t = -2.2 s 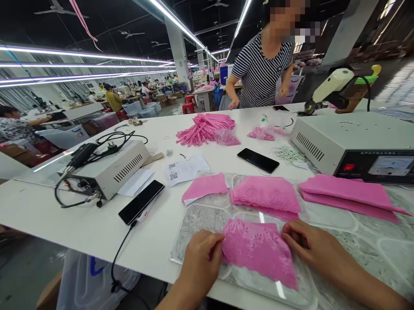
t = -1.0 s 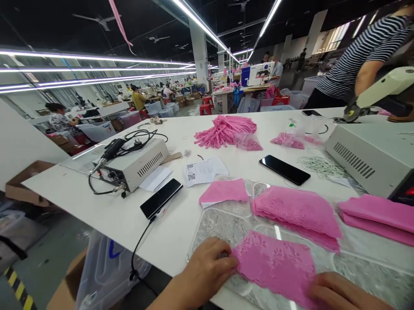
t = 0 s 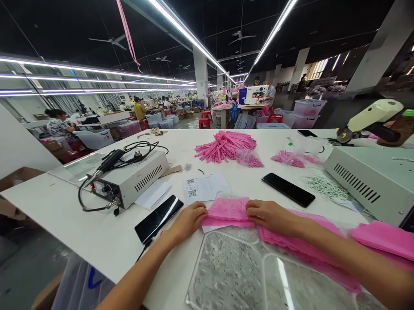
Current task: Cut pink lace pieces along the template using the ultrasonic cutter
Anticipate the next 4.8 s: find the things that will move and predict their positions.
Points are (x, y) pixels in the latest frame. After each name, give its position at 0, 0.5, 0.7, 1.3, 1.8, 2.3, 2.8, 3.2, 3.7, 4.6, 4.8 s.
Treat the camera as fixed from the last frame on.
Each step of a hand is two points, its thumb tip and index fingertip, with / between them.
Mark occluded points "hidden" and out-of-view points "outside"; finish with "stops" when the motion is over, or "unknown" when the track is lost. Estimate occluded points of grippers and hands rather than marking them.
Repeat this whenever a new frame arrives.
pink lace piece: hidden hidden hidden hidden hidden hidden hidden hidden hidden (314, 232) (306, 277)
sheer pink mesh piece: hidden hidden hidden hidden hidden outside outside (409, 237) outside hidden hidden
left hand: (205, 212)/(209, 217) (200, 217)/(204, 220) (200, 225)/(204, 228) (331, 230)/(330, 228) (369, 236)/(363, 224) (384, 236)/(378, 224) (373, 249)/(371, 256) (377, 226)/(368, 217) (342, 235)/(338, 230) (275, 221)/(281, 226) (259, 255)/(267, 264)
right hand: (245, 218)/(249, 219) (240, 221)/(240, 217) (240, 231)/(240, 226) (381, 245)/(382, 242) (380, 244)/(382, 239) (385, 242)/(386, 238) outside outside outside/(413, 252) (361, 258)/(349, 265) outside

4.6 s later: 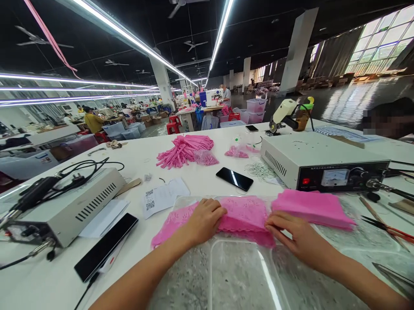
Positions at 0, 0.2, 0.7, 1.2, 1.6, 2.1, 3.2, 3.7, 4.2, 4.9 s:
pink lace piece: (242, 215) (235, 255) (233, 291) (231, 278) stops
pink lace piece: hidden hidden hidden hidden hidden (230, 215) (260, 200) (334, 285) (343, 301) (335, 298)
left hand: (219, 214)/(224, 217) (203, 251)/(211, 256) (202, 286)/(210, 286) (218, 225)/(220, 227) (215, 223)/(222, 228) (223, 221)/(219, 222) (266, 211)/(256, 212) (296, 299)/(292, 300) (303, 300)/(296, 300) (286, 210)/(283, 201)
right hand: (269, 225)/(266, 233) (266, 270)/(262, 281) (245, 241)/(237, 238) (230, 221)/(230, 228) (231, 220)/(233, 231) (227, 223)/(228, 226) (265, 188)/(271, 192) (376, 303)/outside (382, 282)/(362, 274) (298, 209)/(298, 204)

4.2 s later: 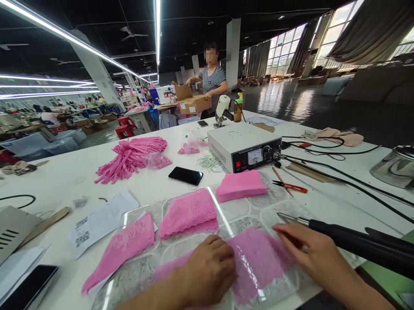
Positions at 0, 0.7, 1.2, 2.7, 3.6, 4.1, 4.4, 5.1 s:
sheer pink mesh piece: hidden (239, 183) (238, 182) (172, 300) (172, 298) (188, 287) stops
left hand: (236, 272)/(232, 275) (226, 196)/(225, 189) (227, 185)/(225, 178) outside outside outside/(169, 305) outside/(177, 300) outside
right hand: (278, 231)/(270, 229) (235, 192)/(235, 188) (240, 186)/(240, 183) (195, 306)/(182, 309) (207, 299)/(193, 305) (212, 252)/(204, 254) (208, 244)/(206, 252) (207, 246)/(206, 254)

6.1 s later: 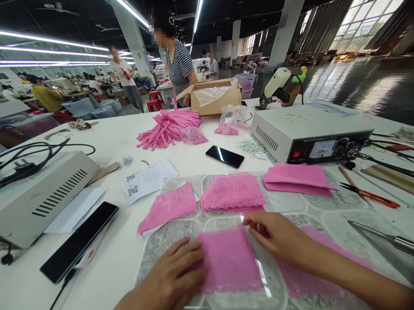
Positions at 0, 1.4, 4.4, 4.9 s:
sheer pink mesh piece: (228, 259) (223, 265) (221, 266) (226, 251)
left hand: (200, 280)/(211, 272) (181, 287)/(185, 293) (173, 288)/(174, 301) (212, 219)/(217, 225)
right hand: (251, 230)/(247, 235) (265, 282)/(261, 296) unknown

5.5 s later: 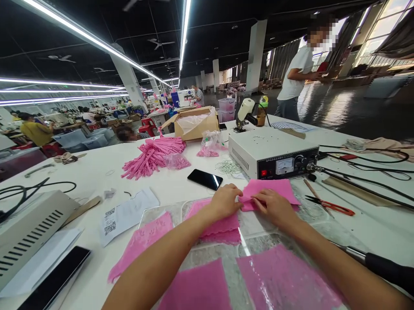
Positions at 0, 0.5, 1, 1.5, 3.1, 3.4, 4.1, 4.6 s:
sheer pink mesh piece: (267, 191) (269, 190) (270, 188) (265, 188) (290, 271) (294, 275) (247, 284) (207, 292)
left hand: (245, 202)/(243, 195) (250, 200)/(246, 192) (252, 193)/(250, 186) (262, 192)/(261, 183) (259, 278)/(259, 286) (258, 281)/(259, 287) outside (184, 285)/(190, 290)
right hand: (252, 200)/(253, 198) (251, 199)/(253, 197) (252, 196)/(253, 193) (256, 185)/(256, 184) (327, 273)/(346, 302) unknown

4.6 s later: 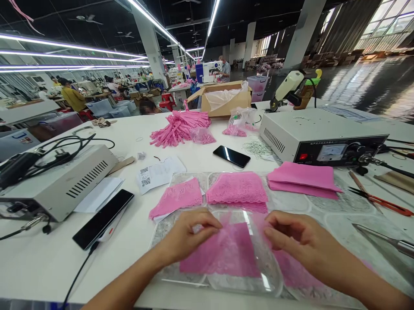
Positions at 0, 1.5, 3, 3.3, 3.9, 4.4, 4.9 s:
sheer pink mesh piece: (241, 237) (382, 238) (314, 250) (312, 257) (313, 258) (306, 257) (306, 259)
left hand: (218, 229)/(223, 233) (354, 219)/(351, 225) (270, 243)/(279, 249) (275, 255)/(284, 253) (270, 244)/(266, 237) (259, 237)/(263, 243) (257, 240)/(260, 243)
right hand: (260, 228)/(274, 245) (401, 240)/(394, 243) (362, 256)/(353, 255) (281, 220)/(277, 224) (272, 224)/(268, 228) (275, 225)/(264, 226) (271, 220)/(265, 224)

